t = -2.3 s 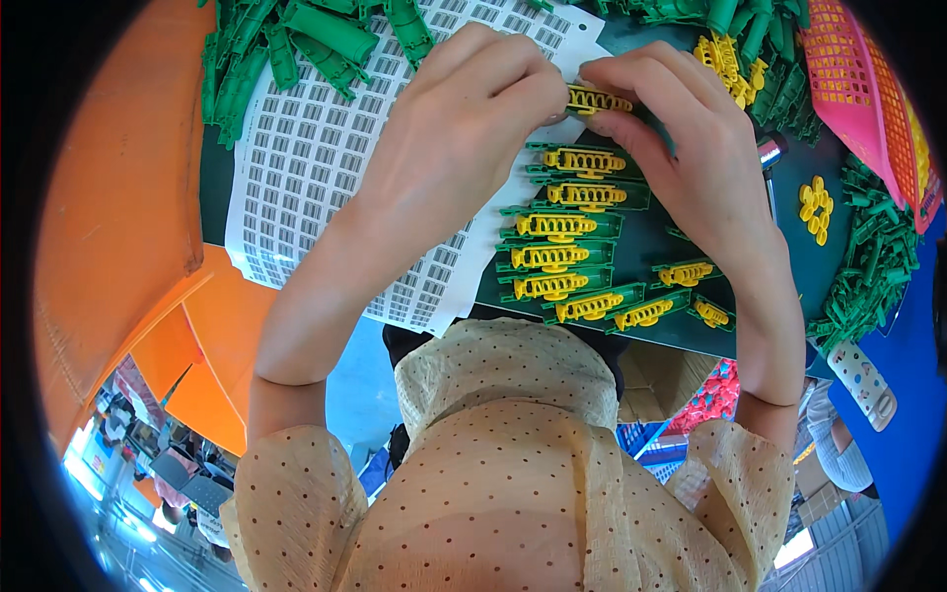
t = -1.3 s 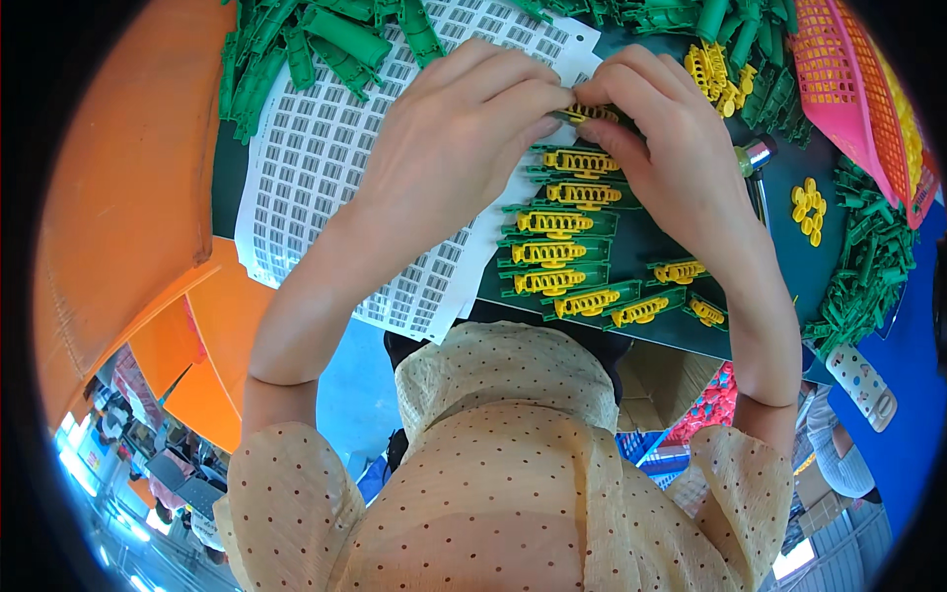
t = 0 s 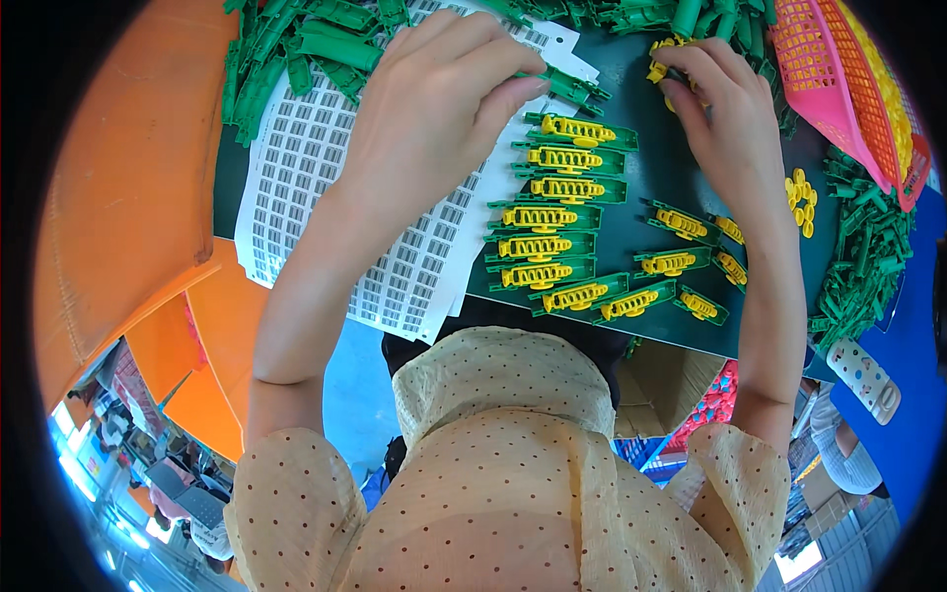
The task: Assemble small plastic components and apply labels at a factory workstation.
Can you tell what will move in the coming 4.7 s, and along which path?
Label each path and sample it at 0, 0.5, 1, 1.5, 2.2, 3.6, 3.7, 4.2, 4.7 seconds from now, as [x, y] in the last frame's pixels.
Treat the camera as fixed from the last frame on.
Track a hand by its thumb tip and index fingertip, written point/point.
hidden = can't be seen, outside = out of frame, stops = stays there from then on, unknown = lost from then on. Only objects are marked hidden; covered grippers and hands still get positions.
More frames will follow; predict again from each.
green plastic shell: [565, 87] [568, 87] [560, 82] [552, 76] [550, 95] [537, 82] [537, 81] [510, 83] [523, 84]
yellow plastic lattice insert: [666, 62] [643, 66] [592, 69] [655, 63] [634, 86] [651, 69] [614, 70] [516, 78] [528, 78]
left hand: [530, 90]/[533, 69] [528, 87]/[534, 71] [559, 103]/[556, 82] [477, 26]/[469, 16] [521, 74]/[520, 55] [521, 91]/[523, 44] [499, 96]/[504, 52] [490, 102]/[481, 54] [493, 100]/[503, 66]
right hand: [666, 80]/[664, 64] [644, 81]/[637, 54] [620, 59]/[623, 8] [657, 83]/[651, 49] [633, 95]/[642, 77] [655, 94]/[660, 59] [624, 98]/[619, 61] [538, 101]/[521, 70] [547, 96]/[534, 68]

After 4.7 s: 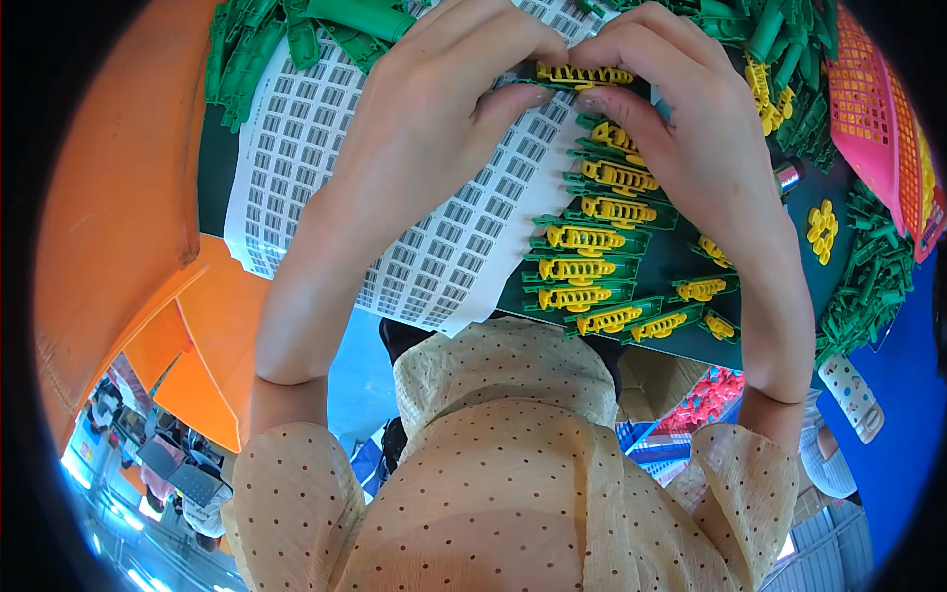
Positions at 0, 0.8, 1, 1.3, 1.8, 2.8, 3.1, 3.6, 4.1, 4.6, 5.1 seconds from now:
green plastic shell: [574, 77] [588, 78] [604, 80] [649, 105] stops
yellow plastic lattice insert: [584, 74] [595, 76] [605, 75] [644, 103] stops
green plastic shell: hidden hidden hidden hidden hidden [461, 151] [470, 145] [460, 155] [484, 139] [439, 231] [439, 186]
yellow plastic lattice insert: hidden hidden hidden hidden [739, 60] [606, 125] [512, 192] [505, 135] [580, 55] [557, 84] [463, 183]
left hand: [528, 86]/[544, 49] [526, 84]/[544, 61] [419, 61]/[412, 4] [382, 28]/[396, 0] [466, 52]/[475, 29] [418, 193]/[399, 158] [466, 221]/[452, 202] [439, 191]/[418, 158] [458, 218]/[452, 193] [433, 207]/[428, 179] [429, 225]/[403, 175]
right hand: [604, 98]/[595, 65] [595, 92]/[598, 62] [621, 93]/[620, 66] [725, 105]/[723, 62] [735, 68]/[752, 56] [661, 148]/[659, 122] [554, 215]/[527, 201] [543, 142]/[482, 120] [597, 93]/[571, 45] [570, 126]/[552, 68] [494, 206]/[438, 179]

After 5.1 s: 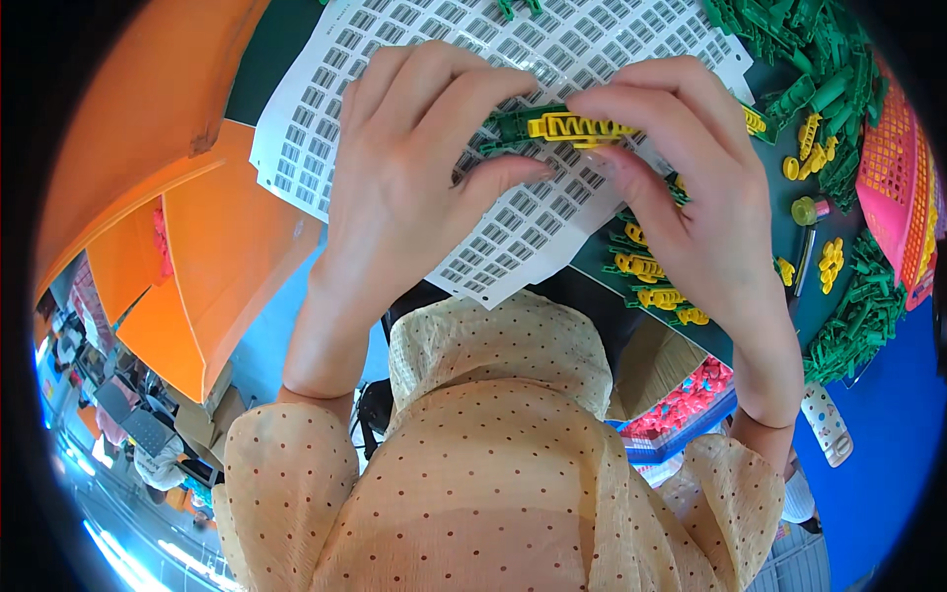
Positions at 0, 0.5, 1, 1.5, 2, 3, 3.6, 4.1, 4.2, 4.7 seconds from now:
green plastic shell: [540, 127] [537, 128] [528, 133] [504, 132] [535, 135] [604, 89] stops
yellow plastic lattice insert: [580, 129] [552, 126] [533, 129] [506, 128] [537, 132] [618, 90] stops
green plastic shell: [518, 6] [518, 6] [518, 6] [518, 6] [518, 6] [535, 4] [545, 162] [518, 150] [518, 151] [524, 157]
yellow plastic lattice insert: hidden hidden hidden hidden hidden hidden [851, 142] [598, 156] [594, 149] [606, 131]
left hand: [514, 164]/[515, 102] [503, 147]/[502, 105] [511, 149]/[504, 127] [474, 142]/[465, 118] [508, 152]/[509, 140] [493, 10]/outside [527, 167]/[554, 133] [478, 178]/[482, 127] [481, 176]/[486, 121] [512, 168]/[517, 135]
right hand: [611, 158]/[579, 112] [580, 147]/[554, 107] [570, 147]/[544, 122] [551, 149]/[518, 119] [555, 144]/[541, 121] [815, 153]/[819, 146] [849, 154]/[870, 124] [621, 177]/[606, 112] [605, 178]/[584, 97] [593, 185]/[603, 89]

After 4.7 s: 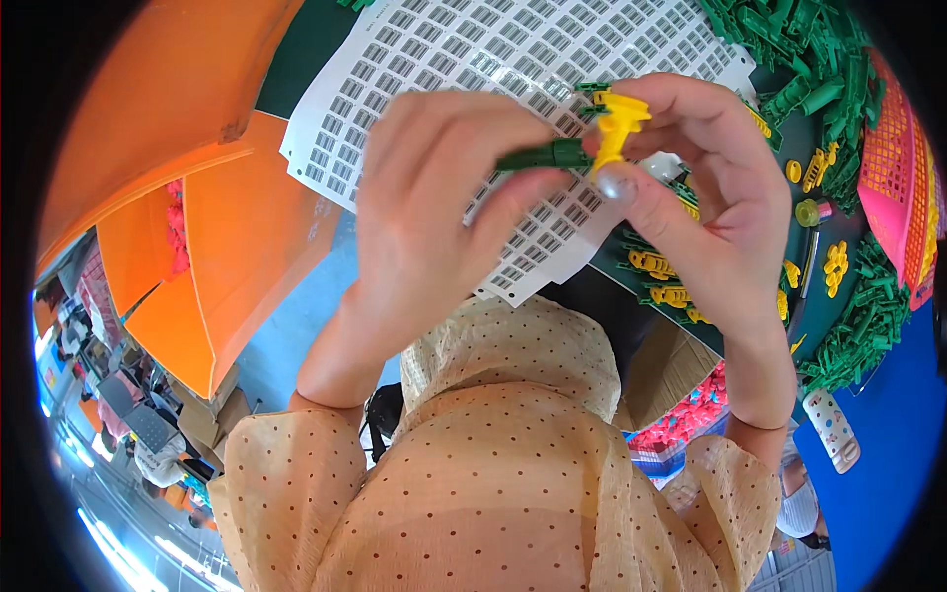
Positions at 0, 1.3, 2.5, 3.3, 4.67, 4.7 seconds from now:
green plastic shell: [542, 155] [521, 156] [524, 163] [541, 167] [631, 124] [631, 124]
yellow plastic lattice insert: [617, 130] [535, 182] [539, 163] [547, 171] [626, 125] [626, 125]
yellow plastic lattice insert: [815, 169] [815, 169] [815, 169] [815, 169] [835, 160] [833, 161]
left hand: [529, 168]/[536, 135] [502, 181]/[505, 141] [511, 174]/[521, 141] [493, 179]/[521, 171] outside outside
right hand: [607, 181]/[614, 92] [566, 206]/[546, 170] [573, 184]/[554, 151] [570, 183]/[568, 159] [815, 167]/[843, 128] [814, 167]/[847, 119]

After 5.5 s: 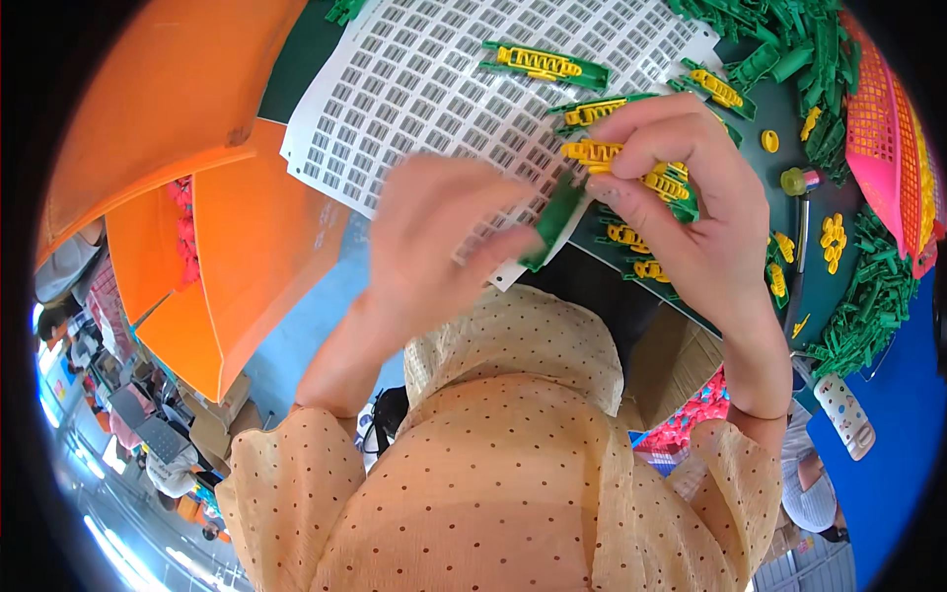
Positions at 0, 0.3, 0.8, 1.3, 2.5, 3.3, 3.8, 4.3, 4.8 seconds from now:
green plastic shell: [553, 219] [560, 181] [510, 183] [497, 155] [532, 152] [518, 157] [522, 157] [509, 156] [592, 121]
yellow plastic lattice insert: [599, 154] [611, 159] [575, 183] [589, 153] [556, 148] [533, 156] [530, 155] [512, 160] [584, 121]
left hand: [523, 231]/[531, 191] [533, 223]/[557, 203] [495, 197]/[497, 174] [478, 191]/[451, 225] [485, 178]/[481, 119] [490, 173]/[494, 140] [480, 174]/[499, 157] [475, 172]/[496, 163] [534, 144]/[552, 114]
right hand: [610, 184]/[623, 174] [618, 186]/[634, 173] [577, 205]/[578, 188] [592, 174]/[566, 136] [583, 163]/[570, 128] [559, 172]/[540, 145] [546, 177]/[531, 160] [530, 173]/[537, 157] [799, 169]/[803, 160]

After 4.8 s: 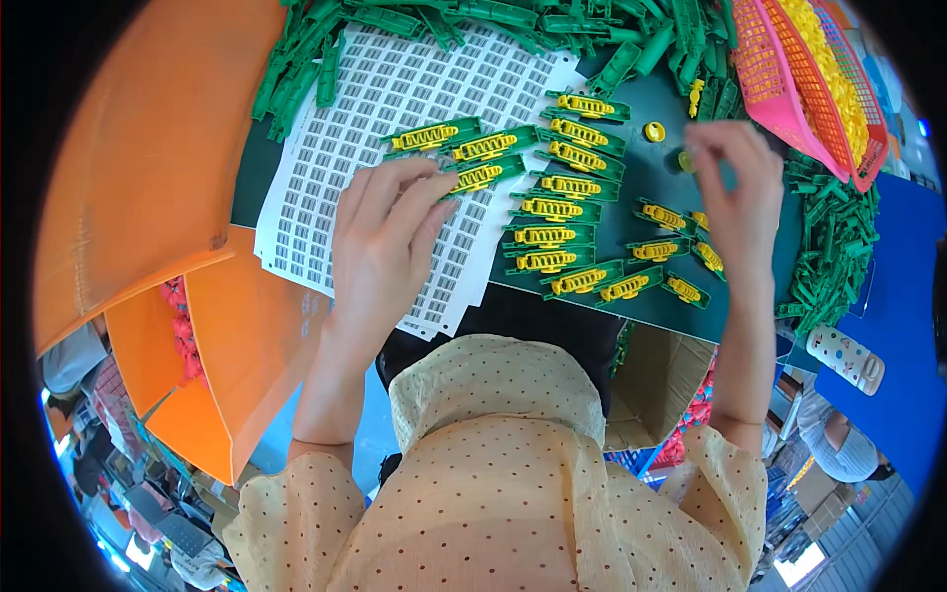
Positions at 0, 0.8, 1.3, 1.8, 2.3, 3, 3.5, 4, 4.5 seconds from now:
green plastic shell: hidden hidden hidden [445, 80] [474, 200] [465, 203] [458, 206] [446, 221] [458, 215]
yellow plastic lattice insert: [695, 96] [693, 78] [694, 80] [732, 126] [668, 161] [437, 227] [471, 199] [455, 217] [465, 216]
left hand: [444, 207]/[449, 180] [417, 96]/[418, 75] [455, 73]/[436, 50] [415, 129]/[405, 121] [433, 240]/[436, 226] [428, 233]/[434, 203] [435, 237]/[428, 196] [439, 235]/[435, 211] [429, 240]/[447, 221]
right hand: [692, 145]/[692, 135] [685, 95]/[700, 93] [687, 93]/[702, 98] [742, 152]/[749, 157] [687, 203]/[693, 201] [452, 259]/[441, 202] [497, 221]/[491, 195] [481, 227]/[464, 208] [483, 225]/[468, 204]

